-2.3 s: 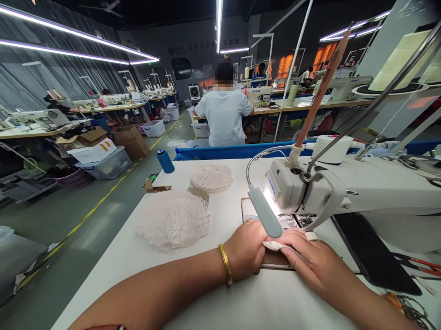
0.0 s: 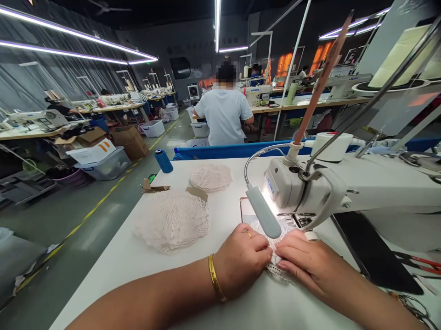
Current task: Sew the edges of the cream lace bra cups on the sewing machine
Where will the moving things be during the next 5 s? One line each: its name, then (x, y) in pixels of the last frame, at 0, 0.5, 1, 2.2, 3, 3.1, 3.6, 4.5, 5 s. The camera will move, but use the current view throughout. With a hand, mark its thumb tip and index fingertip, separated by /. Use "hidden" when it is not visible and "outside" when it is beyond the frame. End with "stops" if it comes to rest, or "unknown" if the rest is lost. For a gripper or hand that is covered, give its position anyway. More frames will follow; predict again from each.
cream lace bra cup: (274, 256) (278, 248) (278, 241) (267, 234) (261, 217) (261, 217) (260, 216) (264, 263) (275, 268)
left hand: (265, 255)/(265, 260) (266, 246)/(263, 249) (261, 241)/(272, 250) (259, 251)/(264, 255) (260, 234)/(259, 241) (260, 234)/(258, 241) (260, 233)/(256, 242) (263, 240)/(252, 242) (267, 258)/(260, 256)
right hand: (280, 261)/(284, 269) (278, 270)/(274, 254) (284, 242)/(276, 249) (287, 253)/(277, 257) (286, 243)/(272, 232) (287, 243)/(272, 231) (286, 242)/(272, 227) (286, 256)/(265, 250) (290, 256)/(271, 257)

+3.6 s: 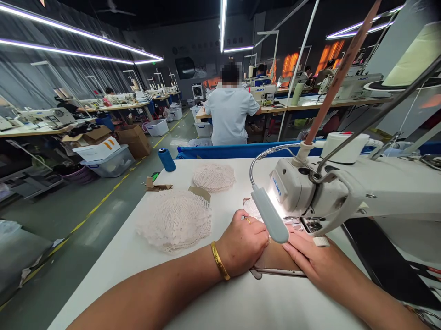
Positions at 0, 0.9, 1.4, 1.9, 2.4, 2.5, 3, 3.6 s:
cream lace bra cup: (264, 218) (268, 267) (279, 273) (277, 262) (277, 257) (277, 254) (273, 245) (267, 232)
left hand: (264, 236)/(259, 244) (268, 243)/(255, 245) (272, 262)/(264, 259) (267, 250)/(264, 247) (270, 256)/(262, 259) (269, 252)/(262, 255) (260, 258)/(267, 265) (261, 245)/(266, 251)
right hand: (291, 246)/(276, 229) (291, 261)/(269, 253) (296, 261)/(275, 261) (296, 256)/(275, 253) (298, 258)/(278, 255) (299, 256)/(278, 254) (300, 261)/(278, 260) (298, 253)/(280, 252)

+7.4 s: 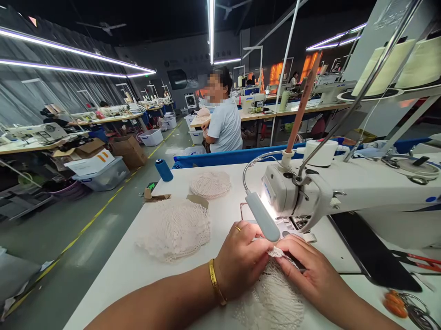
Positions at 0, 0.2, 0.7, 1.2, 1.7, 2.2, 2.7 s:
cream lace bra cup: (274, 291) (273, 292) (273, 293) (273, 292) outside (291, 298) (289, 293)
left hand: (267, 248)/(274, 249) (266, 248)/(270, 252) (265, 249)/(273, 251) (269, 248)/(271, 255) (305, 314)/(296, 313) (268, 252)/(266, 256) (273, 259)/(264, 260)
right hand: (281, 254)/(276, 261) (280, 255)/(276, 262) (281, 256)/(276, 262) (282, 258)/(274, 254) (310, 304)/(319, 319) (272, 240)/(278, 249) (284, 252)/(278, 260)

